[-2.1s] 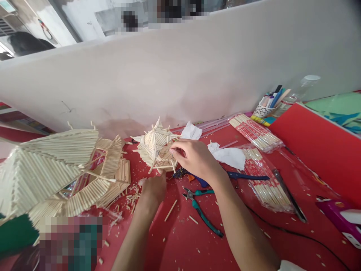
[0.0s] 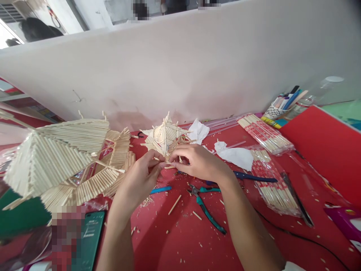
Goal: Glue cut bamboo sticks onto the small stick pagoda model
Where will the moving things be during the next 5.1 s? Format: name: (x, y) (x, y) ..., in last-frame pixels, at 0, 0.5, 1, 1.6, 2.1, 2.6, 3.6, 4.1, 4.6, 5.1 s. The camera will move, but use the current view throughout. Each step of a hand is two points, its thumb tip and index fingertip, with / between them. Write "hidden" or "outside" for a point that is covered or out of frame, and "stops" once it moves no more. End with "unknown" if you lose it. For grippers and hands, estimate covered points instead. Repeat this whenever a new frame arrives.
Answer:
left hand: (166, 164)/(163, 166) (164, 163)/(162, 168) (164, 165)/(162, 168) (157, 164)/(157, 168) (152, 162)/(155, 165) (155, 162)/(157, 164) (155, 163)/(158, 165) (155, 163)/(158, 163) (155, 164)/(158, 161) (155, 160)/(157, 162)
right hand: (171, 163)/(169, 165) (171, 158)/(170, 161) (171, 159)/(171, 164) (169, 157)/(172, 163) (170, 156)/(171, 161) (169, 160)/(168, 167) stops

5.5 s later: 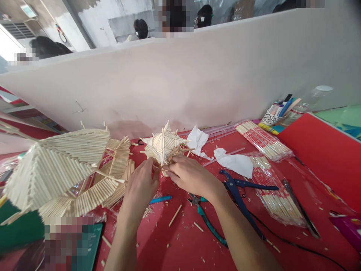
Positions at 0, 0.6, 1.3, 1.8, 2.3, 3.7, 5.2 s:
left hand: (156, 169)/(158, 171) (157, 167)/(157, 170) (149, 175)/(151, 180) (156, 172)/(155, 182) (156, 173)/(154, 178) (155, 168)/(155, 172) (151, 171)/(154, 173)
right hand: (169, 172)/(167, 175) (168, 171)/(167, 175) (169, 171)/(168, 175) (168, 172)/(165, 173) (169, 171)/(167, 174) (169, 170)/(165, 173) (166, 164)/(167, 168)

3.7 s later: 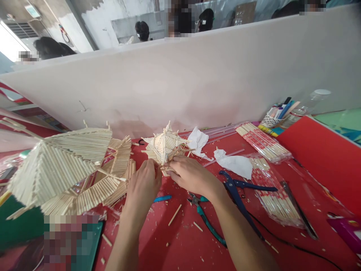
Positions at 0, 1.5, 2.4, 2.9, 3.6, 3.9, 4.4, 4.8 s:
left hand: (156, 168)/(156, 171) (152, 171)/(155, 172) (152, 172)/(156, 173) (154, 171)/(155, 174) (157, 168)/(157, 171) (157, 170)/(158, 171) (157, 171)/(160, 169) (152, 175)/(157, 169)
right hand: (170, 170)/(165, 172) (167, 164)/(167, 168) (166, 163)/(167, 166) (164, 165)/(168, 168) (169, 169)/(165, 172) stops

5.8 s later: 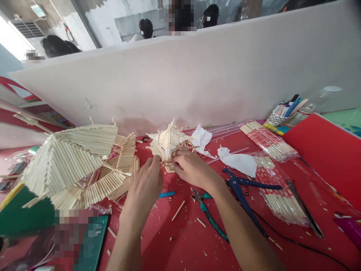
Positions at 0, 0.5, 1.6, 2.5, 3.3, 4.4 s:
short bamboo stick piece: (166, 162) hidden hidden hidden (172, 177) (183, 203)
left hand: (156, 170)/(160, 168) (145, 186)/(147, 192) (160, 164)/(161, 167) (163, 164)/(161, 168) (167, 181)/(169, 179) (180, 206)/(179, 208)
right hand: (174, 163)/(171, 169) (185, 157)/(177, 162) (190, 154)/(184, 159) (192, 154)/(186, 160) (196, 155)/(190, 160) (215, 159)/(206, 165)

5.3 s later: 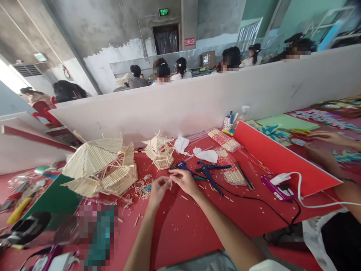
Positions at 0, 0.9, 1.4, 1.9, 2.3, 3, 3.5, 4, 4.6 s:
dark blue long-handled cutter: (208, 169) (208, 169) (208, 169) (208, 169) (208, 169) (208, 169) (208, 172) (208, 164) (181, 180)
left hand: (172, 179)/(171, 181) (173, 181)/(171, 181) (174, 181)/(173, 180) (175, 180)/(174, 177) (173, 179)/(172, 175) (172, 177)/(170, 174) (171, 179)/(169, 176) (169, 178)/(167, 175) (167, 178)/(165, 175)
right hand: (170, 176)/(168, 174) (171, 179)/(170, 178) (171, 181)/(171, 177) (173, 180)/(172, 176) (172, 181)/(170, 176) (177, 175)/(175, 169) (209, 182)/(208, 164) (210, 170)/(210, 160) (186, 185)/(179, 179)

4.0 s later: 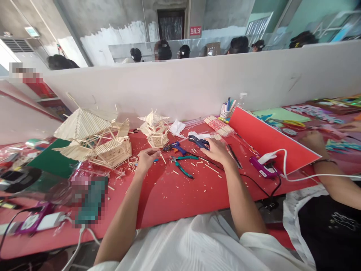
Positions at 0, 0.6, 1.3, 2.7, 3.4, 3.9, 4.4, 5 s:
dark blue long-handled cutter: (201, 144) (173, 156) (173, 160) (173, 160) (172, 155) (171, 155) (171, 155) (163, 154)
left hand: (162, 152)/(160, 151) (159, 151)/(158, 149) (162, 156)/(161, 155) (156, 154)/(155, 155) (161, 156)/(163, 147) (162, 157)/(164, 151) (163, 157)/(164, 151) (154, 156)/(159, 149)
right hand: (202, 149)/(203, 141) (177, 159)/(171, 155) (177, 163)/(170, 161) (176, 162)/(168, 160) (175, 158)/(168, 154) (175, 157)/(167, 154) (175, 158)/(167, 154) (165, 157)/(167, 155)

